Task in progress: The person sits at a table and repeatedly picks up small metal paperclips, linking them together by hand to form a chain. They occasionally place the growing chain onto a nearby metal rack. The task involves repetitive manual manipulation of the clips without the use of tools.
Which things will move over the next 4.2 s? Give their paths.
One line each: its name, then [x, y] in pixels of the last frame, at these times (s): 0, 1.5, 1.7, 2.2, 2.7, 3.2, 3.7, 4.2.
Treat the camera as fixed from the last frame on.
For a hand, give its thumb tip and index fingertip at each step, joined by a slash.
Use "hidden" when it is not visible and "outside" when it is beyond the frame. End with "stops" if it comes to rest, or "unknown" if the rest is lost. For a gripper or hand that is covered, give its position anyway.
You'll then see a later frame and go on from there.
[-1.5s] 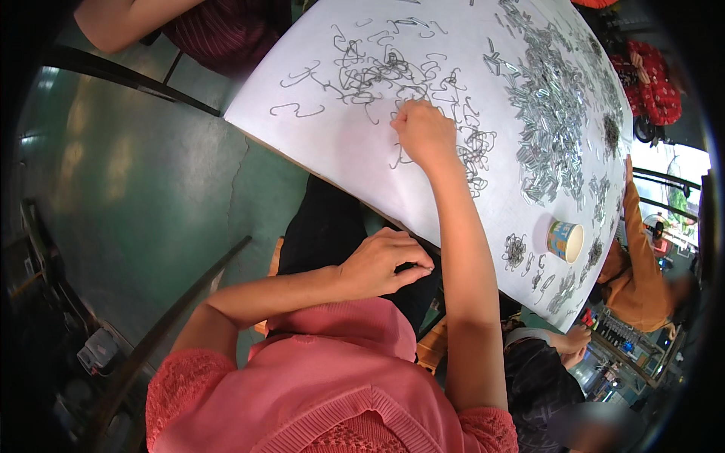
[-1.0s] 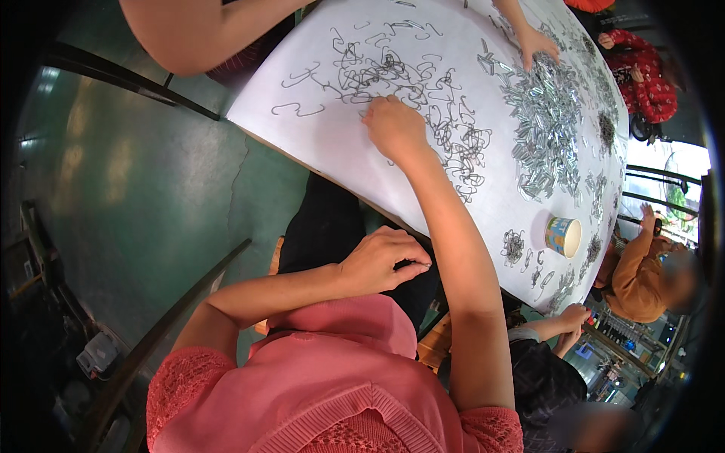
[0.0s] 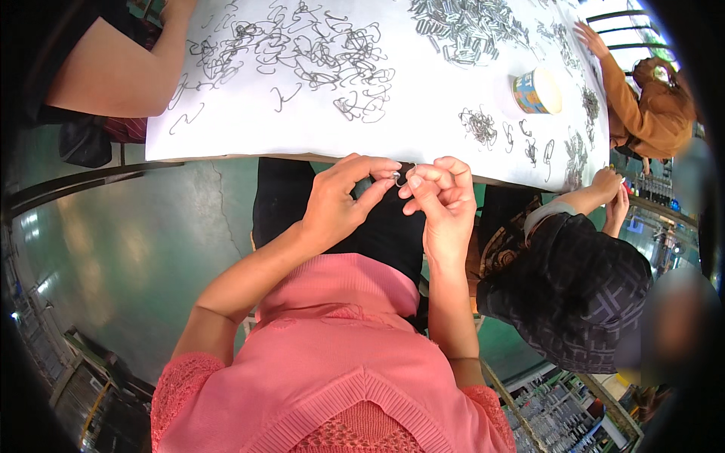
metal clip chain: [394, 178] [403, 173] [404, 176] [393, 169] [356, 177] stops
flat silver metal clip: hidden [415, 110] [411, 152] [395, 163] hidden hidden hidden hidden
left hand: [386, 183]/[392, 164] [408, 117]/[407, 110] [403, 159]/[404, 154] [382, 173]/[383, 163] [351, 185]/[350, 175] [351, 189]/[348, 181] stops
right hand: [414, 179]/[435, 161] [413, 188]/[434, 187] [408, 186]/[428, 187] [389, 187]/[402, 190] [382, 112]/[383, 105] [220, 82]/[222, 77] [210, 78]/[214, 76] [223, 60]/[224, 64]

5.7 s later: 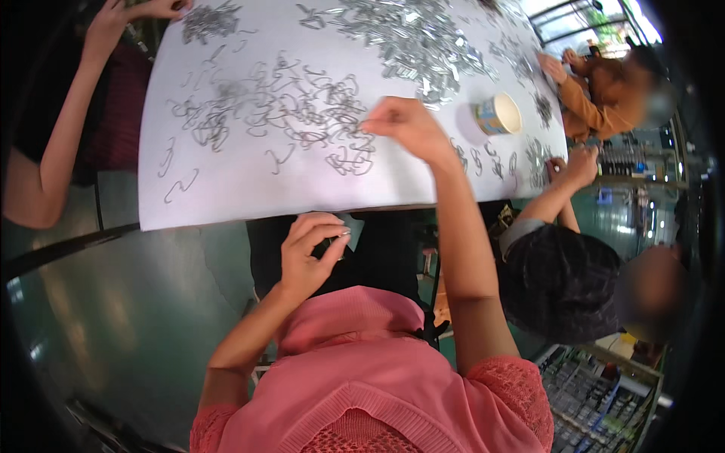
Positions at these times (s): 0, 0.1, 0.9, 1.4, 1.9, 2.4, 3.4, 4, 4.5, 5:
metal clip chain: [346, 234] [354, 235] [367, 236] [357, 235] [353, 231] [356, 229] [351, 227] [348, 223] stops
small wire hook: [361, 126] [400, 132] [462, 148] hidden hidden hidden hidden hidden hidden hidden
small wire hook: hidden hidden hidden [264, 128] [265, 130] [462, 157] hidden hidden hidden hidden
left hand: [345, 239]/[346, 232] [350, 239]/[350, 232] [361, 243]/[362, 236] [354, 242]/[352, 233] [351, 238]/[348, 231] [353, 236]/[352, 228] [349, 235]/[346, 226] [346, 231]/[343, 221] [347, 229]/[344, 220] unknown
right hand: [332, 135]/[341, 130] [397, 133]/[405, 132] [466, 149]/[467, 144] [276, 131]/[272, 120] [272, 132]/[270, 123] [463, 157]/[464, 153] [332, 129]/[322, 117] [334, 109]/[312, 100] [320, 94]/[292, 87] [322, 103]/[304, 102]

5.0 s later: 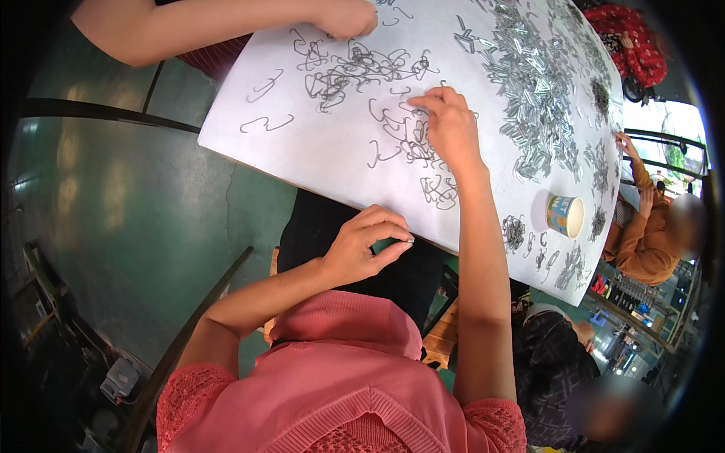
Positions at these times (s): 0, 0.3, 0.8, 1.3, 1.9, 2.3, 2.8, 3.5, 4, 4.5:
metal clip chain: [409, 241] [409, 241] [411, 243] [411, 245] [410, 248] [411, 248] [412, 251] [426, 261] [445, 270] [459, 279]
bent wire hook: hidden hidden hidden hidden hidden hidden [378, 117] [451, 213] [458, 269] hidden
right hand: [432, 115]/[416, 105] [408, 119]/[406, 113] [391, 111]/[397, 103] [399, 110]/[404, 110] [400, 133]/[407, 127] [391, 119]/[396, 116] [383, 118]/[388, 121] [456, 208]/[468, 193] [457, 278]/[474, 269] [468, 291]/[486, 289]

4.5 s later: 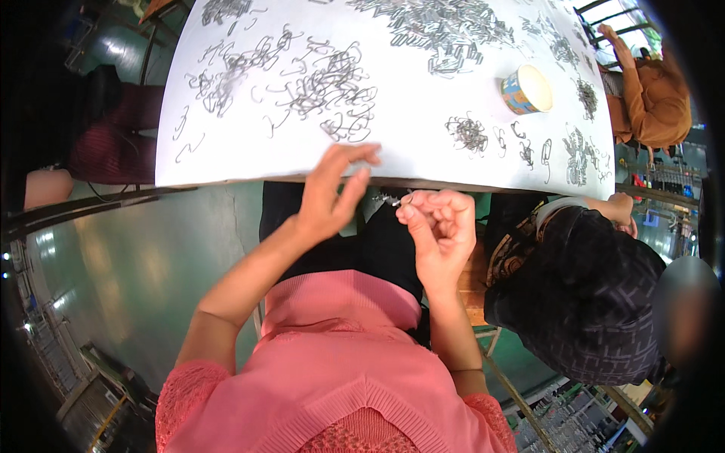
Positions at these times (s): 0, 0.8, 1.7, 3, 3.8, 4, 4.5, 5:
metal clip chain: [387, 199] [412, 202] [366, 211] [348, 204] [352, 203] [355, 200] [353, 184] [353, 182]
small wire hook: hidden hidden hidden [341, 53] [375, 43] [476, 114] hidden hidden
left hand: [367, 171]/[377, 150] [437, 68]/[437, 67] [365, 200]/[367, 192] [346, 209]/[345, 199] [351, 209]/[350, 199] [352, 205]/[352, 197] [351, 191]/[351, 183] [352, 187]/[352, 181]
right hand: [408, 210]/[430, 200] [418, 213]/[434, 207] [370, 213]/[385, 204] [341, 56]/[350, 52] [380, 49]/[384, 40] [476, 114]/[478, 110] [299, 66]/[295, 61] [295, 69]/[299, 66]

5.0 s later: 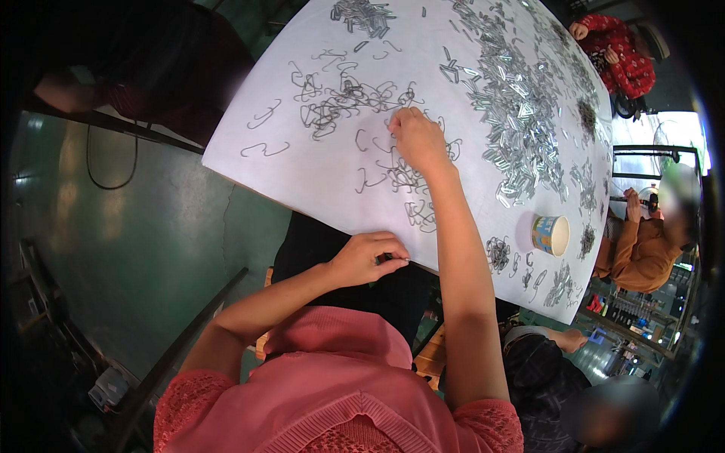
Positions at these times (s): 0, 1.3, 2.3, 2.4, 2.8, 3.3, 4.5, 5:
metal clip chain: [406, 260] [411, 274] [431, 281] [431, 284] [449, 289] [448, 291] [405, 262] [407, 265]
bent wire hook: hidden [376, 106] [443, 277] [445, 282] hidden hidden hidden hidden
left hand: [403, 264]/[405, 259] [406, 278]/[410, 271] [419, 282]/[431, 265] [423, 282]/[436, 267] [493, 205]/[495, 199] [489, 206]/[493, 201] [402, 266]/[405, 259] [401, 269]/[405, 263]
right hand: [396, 127]/[399, 126] [381, 104]/[385, 101] [443, 284]/[458, 281] [446, 290]/[461, 288] [453, 299]/[469, 301] [447, 298]/[461, 301] [439, 187]/[440, 181] [418, 117]/[406, 107]

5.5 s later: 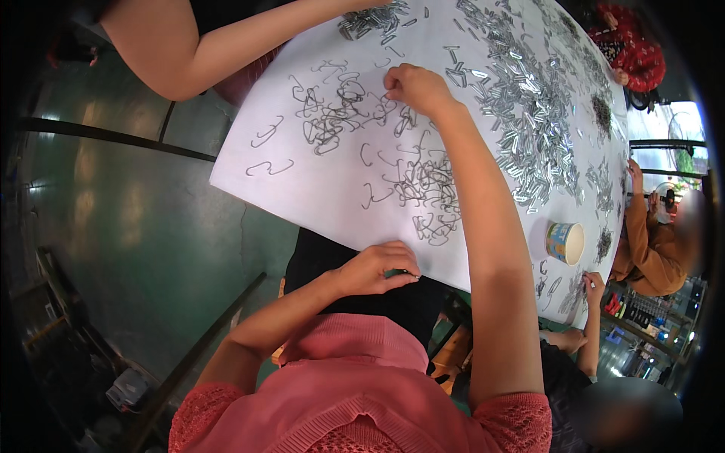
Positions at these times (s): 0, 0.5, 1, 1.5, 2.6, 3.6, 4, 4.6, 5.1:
metal clip chain: [417, 276] [416, 277] [415, 278] [416, 277] [425, 276] [448, 302] [460, 311] [452, 315] [448, 310]
small wire hook: [386, 88] [474, 135] hidden hidden hidden hidden hidden hidden hidden
flat silver metal clip: hidden hidden hidden hidden hidden hidden hidden [491, 260] [460, 304]
left hand: [411, 282]/[415, 275] [412, 282]/[415, 277] [410, 282]/[413, 277] [409, 280]/[412, 273] [417, 277]/[417, 269] [457, 257]/[466, 239] [509, 190]/[509, 182] [487, 269]/[485, 262] [451, 312]/[455, 303]
right hand: [393, 91]/[392, 88] [476, 141]/[479, 139] [510, 211]/[513, 204] [407, 104]/[406, 99] [449, 268]/[449, 261] [454, 314]/[471, 320] [458, 320]/[470, 327] [451, 323]/[464, 329] [438, 312]/[453, 318]

